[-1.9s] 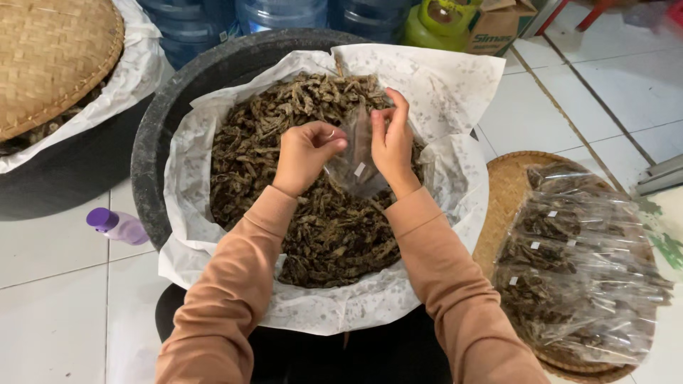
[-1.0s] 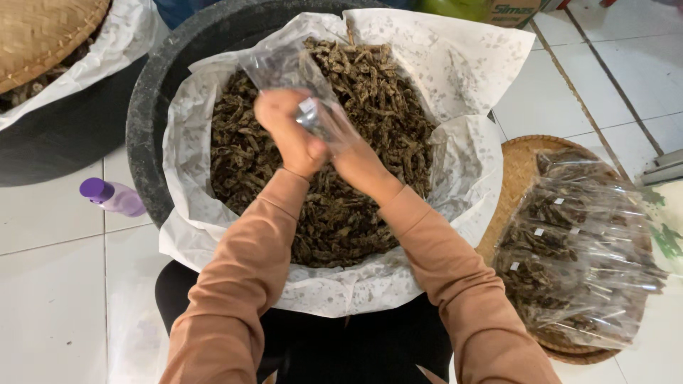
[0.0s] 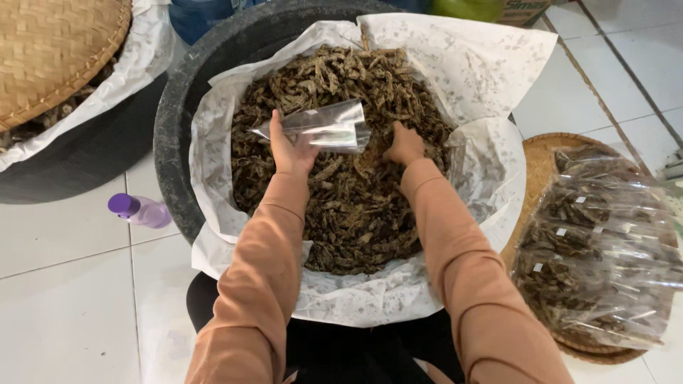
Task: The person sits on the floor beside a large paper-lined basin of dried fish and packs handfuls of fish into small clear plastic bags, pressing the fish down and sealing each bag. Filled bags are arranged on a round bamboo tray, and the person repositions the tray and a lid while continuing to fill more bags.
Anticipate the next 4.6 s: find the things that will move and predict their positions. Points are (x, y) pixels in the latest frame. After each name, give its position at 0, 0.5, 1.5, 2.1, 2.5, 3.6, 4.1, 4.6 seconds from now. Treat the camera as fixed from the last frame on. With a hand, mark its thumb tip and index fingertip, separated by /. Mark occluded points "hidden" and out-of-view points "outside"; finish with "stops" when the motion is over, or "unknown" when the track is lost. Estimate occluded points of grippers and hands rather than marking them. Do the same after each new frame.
small clear plastic bag: (318, 126) (329, 117) (317, 115) (290, 93) (303, 96) (307, 114) (305, 94) (273, 91)
handful of dried fish: (393, 149) (418, 91) (338, 101) (291, 99) (299, 103) hidden hidden hidden
handful of dried fish: hidden hidden hidden hidden (336, 212) (351, 87) (325, 79) hidden
left hand: (271, 110)/(286, 109) (276, 117)/(306, 114) (263, 122)/(295, 117) (234, 116)/(268, 96) (238, 114)/(277, 99) (248, 115)/(287, 108) (238, 129)/(279, 102) (210, 123)/(246, 88)
right hand: (378, 155)/(392, 125) (408, 90)/(437, 81) (357, 86)/(365, 78) (338, 247)/(318, 207) (345, 234)/(322, 209) (349, 100)/(350, 75) (363, 38)/(355, 29) (320, 260)/(281, 228)

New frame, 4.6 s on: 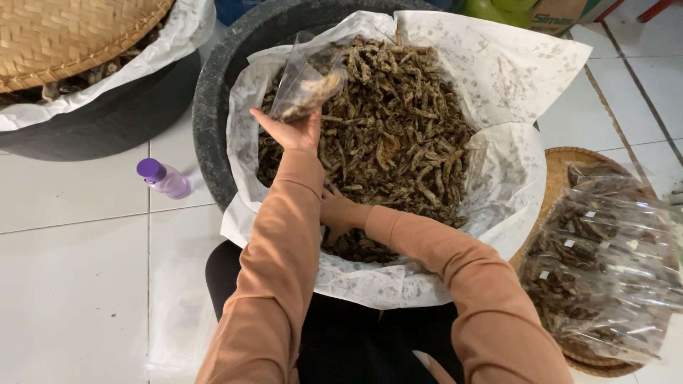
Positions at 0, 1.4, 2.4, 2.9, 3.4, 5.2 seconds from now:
small clear plastic bag: (307, 81) (368, 108) (333, 99) (313, 92) (316, 93) (587, 254)
left hand: (246, 105)/(281, 75) (310, 100)/(348, 96) (315, 78)/(326, 76) (279, 78)/(289, 70) (285, 80)/(295, 75) (184, 254)/(129, 236)
right hand: (331, 249)/(297, 214) (408, 100)/(399, 82) (367, 128)/(358, 126) (345, 150)/(341, 144) (347, 137)/(345, 132) (585, 277)/(567, 244)

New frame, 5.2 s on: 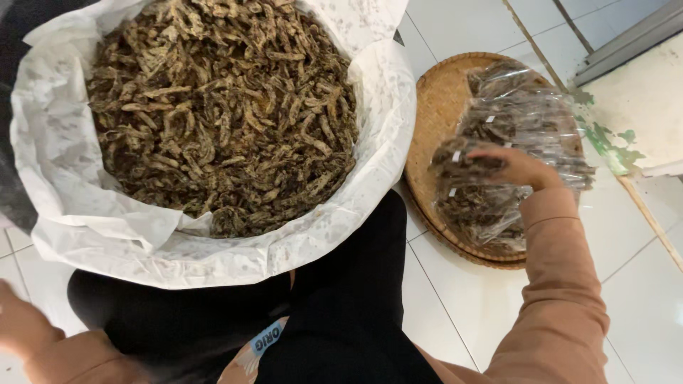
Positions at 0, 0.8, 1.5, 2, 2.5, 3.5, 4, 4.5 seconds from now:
small clear plastic bag: hidden (91, 331) outside (149, 46) (210, 106) (202, 77) (154, 61) (225, 48)
left hand: (59, 282)/outside (67, 302)/(62, 310) outside (114, 21)/(103, 29) (168, 54)/(175, 51) (177, 96)/(185, 58) (225, 135)/(213, 78) (213, 75)/(229, 51)
right hand: (486, 181)/(464, 155) (326, 98)/(306, 80) (231, 104)/(219, 93) (238, 53)/(231, 36) (230, 54)/(223, 40) (234, 84)/(215, 74) (232, 104)/(202, 76) (211, 56)/(191, 19)

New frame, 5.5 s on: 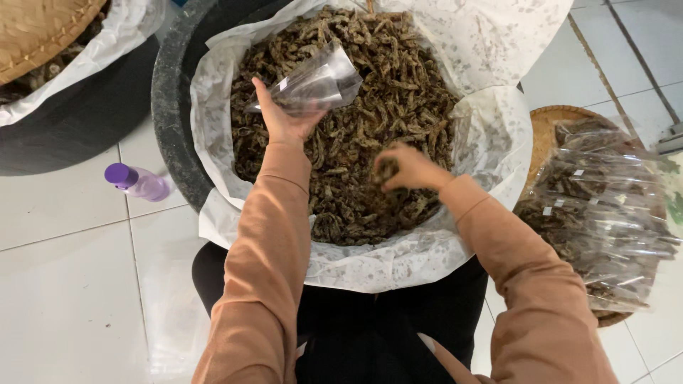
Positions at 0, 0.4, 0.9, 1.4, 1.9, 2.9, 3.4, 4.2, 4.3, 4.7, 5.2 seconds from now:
small clear plastic bag: (313, 85) (322, 86) (311, 85) (322, 85) (320, 78) (268, 53) (258, 67) (296, 71) (297, 71) (292, 73) (295, 61)
handful of dried fish: (387, 171) (401, 32) (317, 87) (320, 90) (317, 87) (261, 62) (256, 78) hidden hidden hidden hidden
handful of dried fish: hidden hidden hidden hidden hidden hidden hidden outside outside (332, 13) (336, 22)
left hand: (253, 79)/(282, 94) (262, 84)/(295, 95) (254, 93)/(287, 88) (274, 79)/(308, 77) (278, 74)/(306, 62) (214, 77)/(244, 51) (200, 78)/(227, 49) (231, 93)/(253, 80) (233, 94)/(254, 85) (229, 96)/(248, 83) (228, 89)/(259, 69)
right hand: (382, 188)/(377, 165) (404, 28)/(407, 14) (356, 64)/(348, 39) (355, 66)/(352, 38) (368, 69)/(317, 66) (345, 131)/(357, 84) (284, 123)/(275, 58) outside (349, 6)/outside (339, 17)/outside (354, 22)/outside

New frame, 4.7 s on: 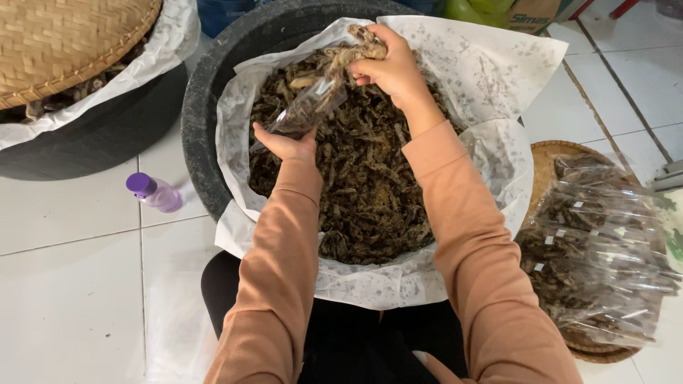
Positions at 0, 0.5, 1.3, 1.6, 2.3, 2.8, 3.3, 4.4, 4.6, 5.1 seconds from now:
small clear plastic bag: (309, 103) (313, 94) (305, 100) (297, 101) (314, 91) (338, 101) (492, 134) (582, 222) stops
handful of dried fish: (350, 55) (354, 63) (322, 120) hidden hidden hidden hidden hidden hidden hidden
left hand: (252, 122)/(268, 111) (251, 115)/(279, 99) (262, 93)/(284, 74) (259, 91)/(279, 77) (297, 88)/(310, 80) (332, 97)/(346, 94) (486, 122)/(499, 125) (170, 246)/(119, 236) (191, 301)/(158, 281) (117, 255)/(95, 263)
right hand: (356, 60)/(361, 28) (370, 65)/(365, 37) (333, 115)/(332, 109) (325, 133)/(314, 113) (350, 121)/(341, 111) (361, 122)/(353, 102) (548, 179)/(543, 160) (575, 230)/(581, 204) (596, 200)/(612, 185) (438, 116)/(440, 89)

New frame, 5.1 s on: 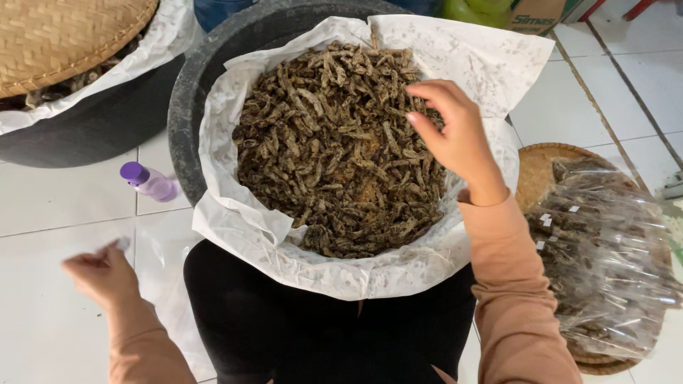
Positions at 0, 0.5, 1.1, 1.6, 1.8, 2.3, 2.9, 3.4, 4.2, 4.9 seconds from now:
small clear plastic bag: (130, 261) (391, 98) (339, 114) (316, 71) (339, 86) (410, 107) (200, 102) (291, 92) (300, 97) (296, 96)
handful of dried fish: hidden hidden hidden hidden hidden hidden hidden hidden (361, 36) (345, 41)
left hand: (114, 242)/(93, 248) (380, 123)/(382, 100) (316, 92)/(322, 110) (331, 97)/(326, 104) (350, 112)/(337, 114) (394, 161)/(387, 144) (159, 83)/(126, 86) (232, 89)/(256, 94) (250, 100)/(273, 109) (251, 104)/(281, 102)
right hand: (409, 116)/(410, 89) (447, 55)/(445, 38) (376, 107)/(377, 93) (347, 129)/(337, 107) (360, 120)/(356, 94) (394, 93)/(404, 59) (265, 155)/(252, 114) (276, 137)/(255, 116) (361, 47)/(364, 20) (355, 54)/(346, 40)

